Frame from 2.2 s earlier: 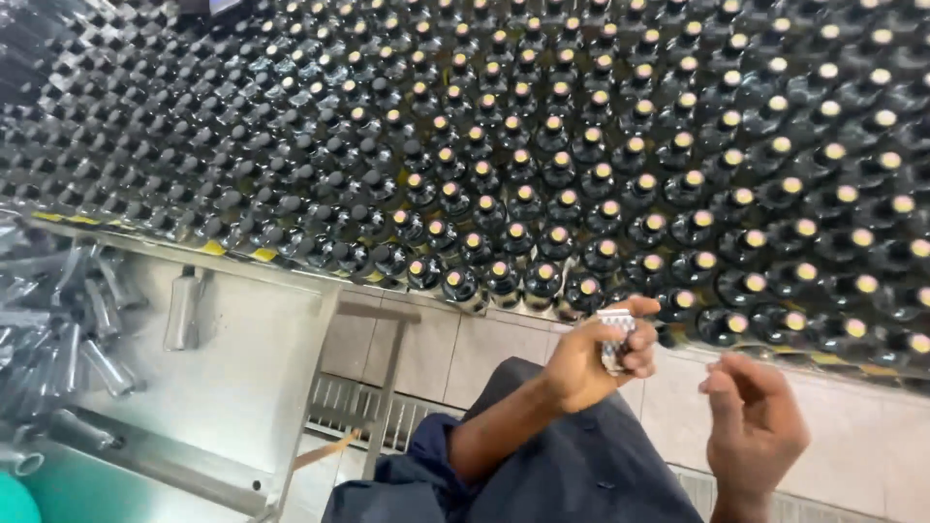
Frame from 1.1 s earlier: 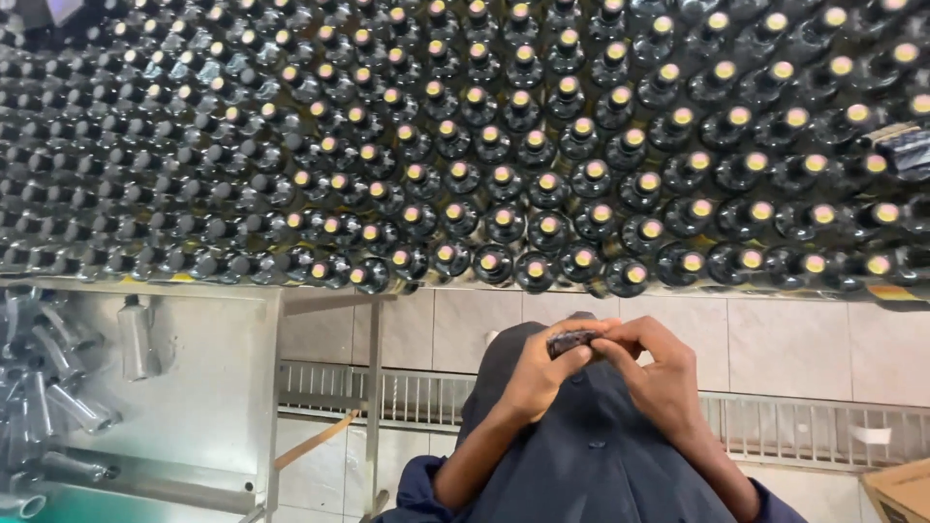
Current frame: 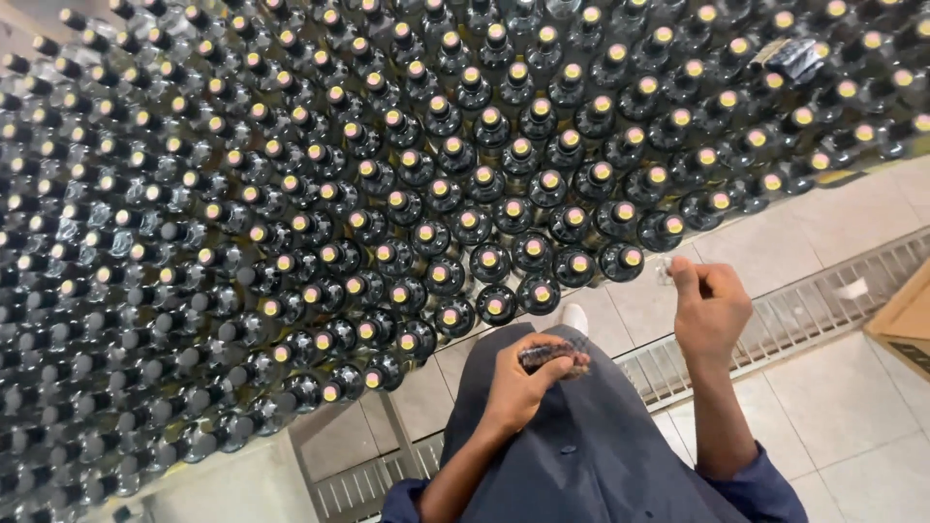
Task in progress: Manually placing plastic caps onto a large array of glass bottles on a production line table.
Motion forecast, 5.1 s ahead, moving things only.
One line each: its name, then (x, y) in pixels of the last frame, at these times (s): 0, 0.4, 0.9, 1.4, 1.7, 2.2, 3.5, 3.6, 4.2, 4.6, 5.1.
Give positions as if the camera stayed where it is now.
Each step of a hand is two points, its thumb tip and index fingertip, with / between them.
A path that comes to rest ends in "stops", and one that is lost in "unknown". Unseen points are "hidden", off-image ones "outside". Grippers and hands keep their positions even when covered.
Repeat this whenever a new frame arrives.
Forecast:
stack of clear printed plastic cap sleeves: (549, 356) (530, 360) (553, 342) (568, 334) (568, 333) (566, 330) (538, 329) (539, 329) (546, 326) (549, 315) (545, 317)
clear plastic cap sleeve: (664, 270) (646, 252) (633, 250) stops
left hand: (574, 357)/(568, 345) (551, 363)/(549, 354) (574, 343)/(571, 333) (587, 338)/(584, 329) (588, 335)/(581, 312) (593, 331)/(582, 311) (562, 327)/(559, 317) (562, 328)/(558, 316) (569, 323)/(564, 311) (581, 313)/(566, 296) (568, 312)/(562, 304)
right hand: (677, 258)/(681, 282) (657, 247)/(657, 270) (640, 242)/(651, 257) (614, 266)/(630, 244) (619, 271)/(639, 244) (594, 320)/(602, 311) (639, 184)/(672, 220) (631, 189)/(656, 212) (613, 230)/(642, 191) (577, 309)/(579, 293) (591, 284)/(588, 266)

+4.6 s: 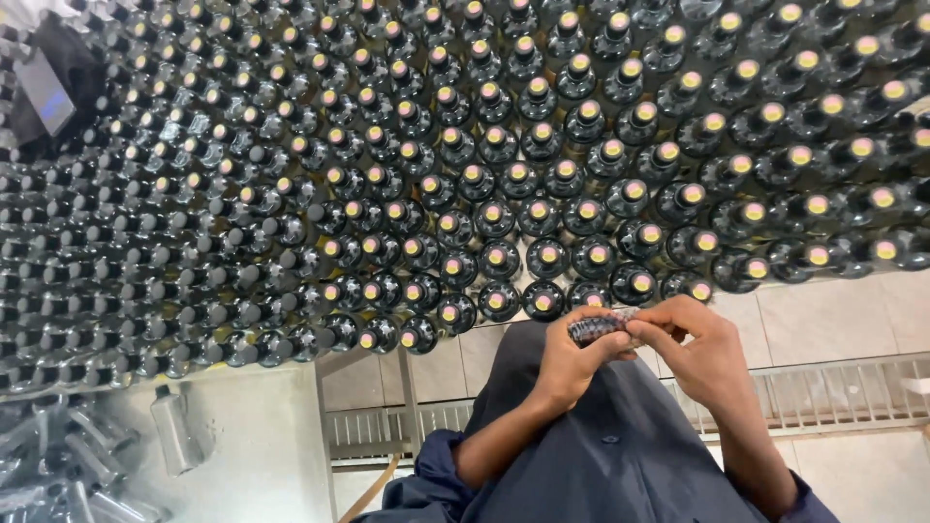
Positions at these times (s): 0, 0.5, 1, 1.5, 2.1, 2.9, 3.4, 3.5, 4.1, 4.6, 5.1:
stack of clear printed plastic cap sleeves: (596, 328) (592, 329) (580, 329) (567, 327) (568, 328) (563, 332) (568, 334) (566, 335) (572, 333) (574, 327) (574, 335)
clear plastic cap sleeve: hidden (634, 320) (729, 217) (715, 188) (696, 192) stops
left hand: (629, 335)/(617, 314) (618, 331)/(612, 321) (608, 329)/(604, 317) (595, 324)/(591, 316) (596, 325)/(591, 317) (591, 331)/(589, 322) (594, 332)/(592, 325) (594, 332)/(592, 326) (599, 330)/(600, 322) (603, 323)/(598, 315) (594, 324)/(600, 327)
right hand: (626, 330)/(633, 314) (649, 309)/(650, 291) (738, 210)/(747, 221) (724, 174)/(740, 195) (701, 178)/(711, 196) (689, 202)/(693, 184) (674, 211)/(697, 181) (675, 206)/(697, 180) (675, 216)/(705, 182) (610, 312)/(610, 305) (669, 221)/(685, 238)

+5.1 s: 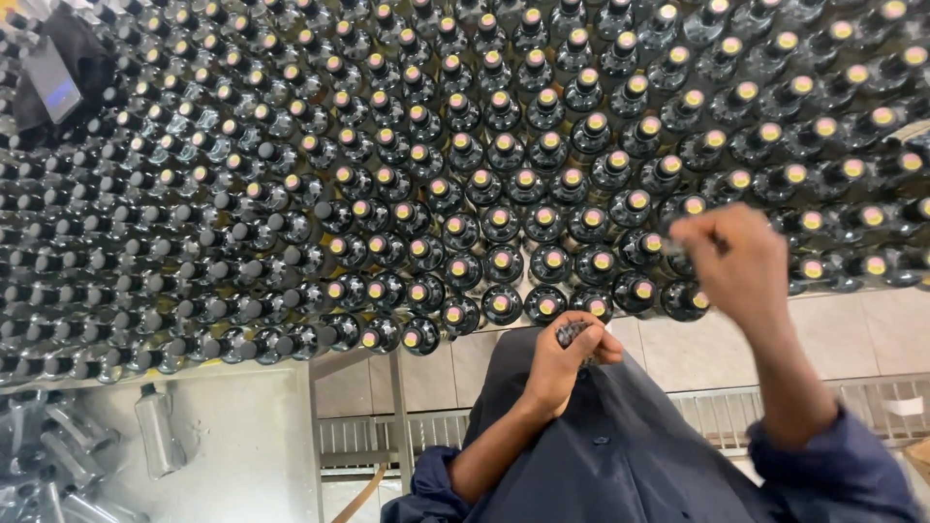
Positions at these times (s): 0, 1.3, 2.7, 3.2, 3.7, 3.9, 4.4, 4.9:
stack of clear printed plastic cap sleeves: (577, 337) (565, 361) (568, 328) (573, 342) (558, 340) stops
clear plastic cap sleeve: (673, 241) (639, 194) stops
clear plastic cap sleeve: hidden hidden (600, 311) (719, 164) (701, 151) (696, 151) (683, 158) (673, 162)
left hand: (598, 326)/(603, 330) (572, 349)/(579, 335) (592, 323)/(582, 316) (600, 338)/(589, 336) (582, 334)/(573, 333) stops
right hand: (671, 227)/(685, 245) (642, 177)/(653, 196) (606, 309)/(604, 311) (728, 141)/(739, 167) (702, 139)/(714, 148) (704, 133)/(732, 172) (694, 137)/(716, 169) (651, 171)/(681, 151)

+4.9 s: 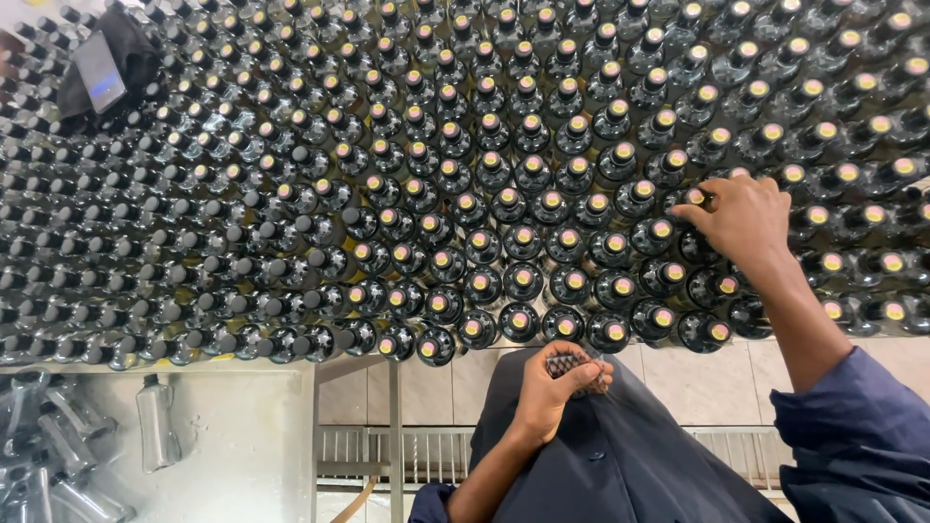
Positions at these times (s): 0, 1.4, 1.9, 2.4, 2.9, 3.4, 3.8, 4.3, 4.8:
stack of clear printed plastic cap sleeves: (570, 368) (570, 367) (556, 360) (560, 358) (568, 370) (571, 374) (567, 376) (561, 361) (584, 352)
clear plastic cap sleeve: hidden (732, 196) (692, 155) (671, 161) (675, 161) (674, 161) (674, 160) (670, 162) hidden
left hand: (597, 365)/(587, 363) (586, 353)/(584, 349) (574, 347)/(570, 343) (577, 344)/(575, 342) (582, 366)/(584, 346) (587, 367)/(587, 351) (585, 366)/(585, 355) (584, 352)/(586, 350) (613, 347)/(606, 344)
right hand: (675, 207)/(704, 189) (741, 172)/(754, 194) (697, 129)/(712, 152) (664, 158)/(683, 152) (658, 170)/(681, 144) (657, 172)/(676, 133) (659, 171)/(677, 142) (651, 229)/(660, 195) (617, 339)/(613, 339)

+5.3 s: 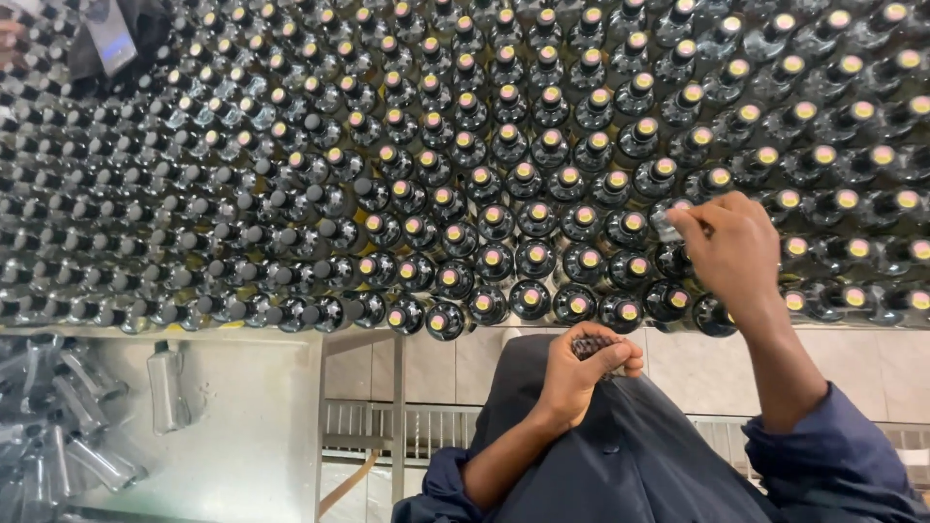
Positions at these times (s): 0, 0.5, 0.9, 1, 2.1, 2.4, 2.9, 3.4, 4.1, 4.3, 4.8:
stack of clear printed plastic cap sleeves: (596, 350) (573, 348) (570, 342) (570, 343) (589, 352) (576, 353) (558, 350) (558, 350) (578, 357) stops
clear plastic cap sleeve: (667, 222) (634, 218) (633, 221) (632, 221) hidden hidden hidden hidden hidden hidden hidden
clear plastic cap sleeve: hidden hidden hidden hidden (670, 281) (658, 266) (652, 268) (638, 268) stops
clear plastic cap sleeve: hidden hidden hidden hidden hidden hidden hidden hidden (605, 339) (613, 344) (653, 317)
left hand: (627, 344)/(620, 346) (603, 342)/(598, 344) (599, 342)/(594, 339) (598, 344)/(592, 339) (610, 347)/(603, 343) (594, 346)/(587, 344) (578, 342)/(572, 339) (580, 346)/(573, 343) (601, 351)/(590, 349) (608, 355)/(596, 352) (600, 354)/(590, 353)
right hand: (671, 213)/(684, 220) (637, 207)/(648, 212) (620, 234)/(642, 203) (619, 236)/(643, 202) (677, 273)/(685, 283) (668, 254)/(681, 269) (663, 255)/(676, 267) (627, 275)/(650, 258) (613, 354)/(612, 356) (625, 345)/(623, 351) (665, 312)/(669, 326)

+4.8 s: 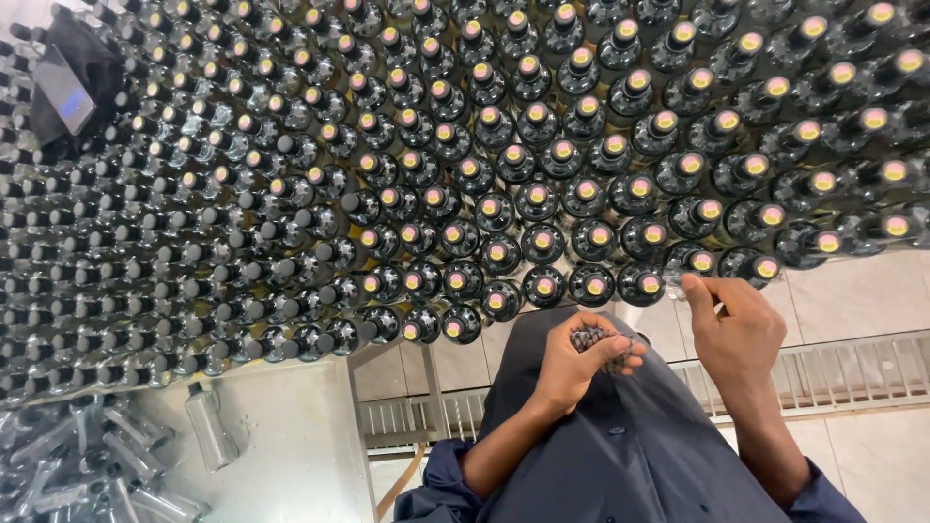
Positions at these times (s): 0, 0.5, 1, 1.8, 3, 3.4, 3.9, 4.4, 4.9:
stack of clear printed plastic cap sleeves: (596, 344) (572, 345) (561, 349) (573, 358) (669, 369) (651, 360) (576, 341) (593, 336) (605, 336)
clear plastic cap sleeve: (676, 285) (687, 280) (652, 283) (654, 286) (773, 269) hidden hidden hidden hidden
clear plastic cap sleeve: hidden hidden hidden hidden (695, 349) (751, 284) (712, 262) (696, 262) (699, 262)
left hand: (626, 338)/(615, 337) (601, 340)/(591, 341) (590, 345)/(581, 345) (590, 341)/(594, 342) (691, 353)/(673, 352) (674, 351)/(662, 347) (601, 340)/(593, 337) (618, 335)/(610, 330) (636, 332)/(626, 330)
right hand: (689, 279)/(694, 292) (699, 275)/(706, 293) (657, 282)/(668, 287) (635, 297)/(660, 279) (705, 339)/(706, 328) (762, 276)/(772, 286) (721, 243)/(738, 262) (695, 252)/(720, 257) (683, 277)/(711, 247)

